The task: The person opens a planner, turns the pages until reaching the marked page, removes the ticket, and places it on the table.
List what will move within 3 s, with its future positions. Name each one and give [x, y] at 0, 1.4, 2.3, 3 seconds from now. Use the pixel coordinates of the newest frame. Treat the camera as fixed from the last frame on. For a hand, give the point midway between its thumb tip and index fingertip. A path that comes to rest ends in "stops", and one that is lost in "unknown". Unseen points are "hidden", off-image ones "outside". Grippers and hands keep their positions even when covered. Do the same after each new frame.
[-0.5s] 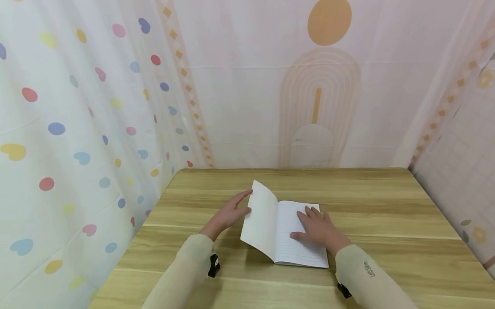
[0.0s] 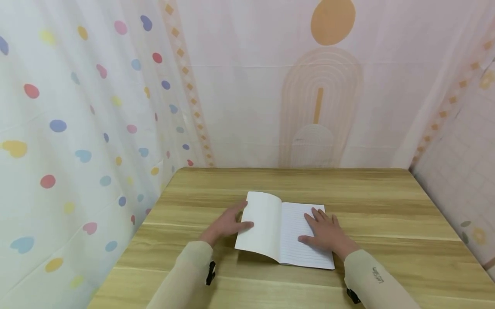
left hand: [239, 211] [236, 229] unknown
right hand: [290, 225] [307, 217] [305, 213] [302, 198]

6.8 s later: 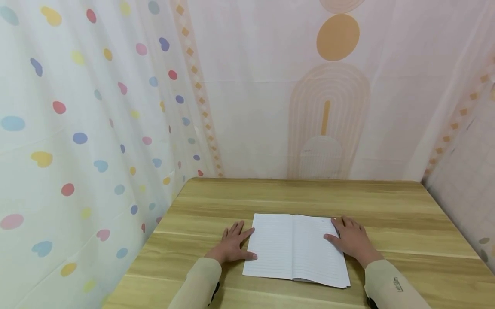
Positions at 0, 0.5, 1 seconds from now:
right hand: [316, 226] [312, 225] [312, 214]

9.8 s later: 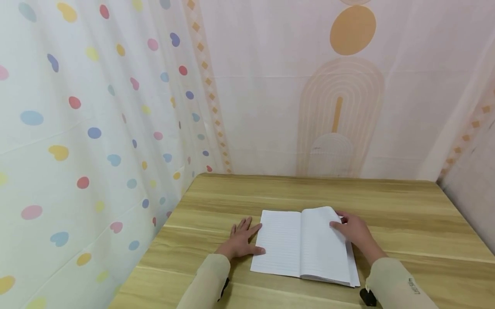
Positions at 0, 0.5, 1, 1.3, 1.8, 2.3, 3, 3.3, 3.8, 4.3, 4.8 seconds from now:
right hand: [321, 217] [320, 207] [309, 203] [299, 203] [278, 242] [280, 247] [318, 227] [325, 225] [325, 225] [321, 226] [320, 216]

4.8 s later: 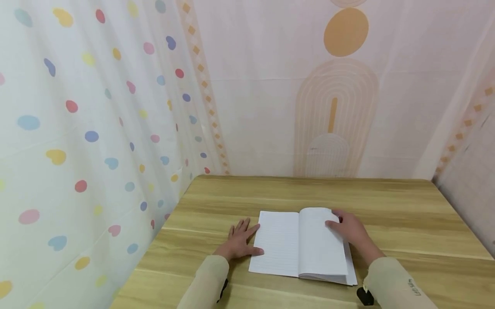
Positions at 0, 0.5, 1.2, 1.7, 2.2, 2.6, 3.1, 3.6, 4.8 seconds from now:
right hand: [317, 216] [316, 209] [299, 205] [279, 234] [279, 248] [284, 235] [308, 222] [312, 225] [313, 225]

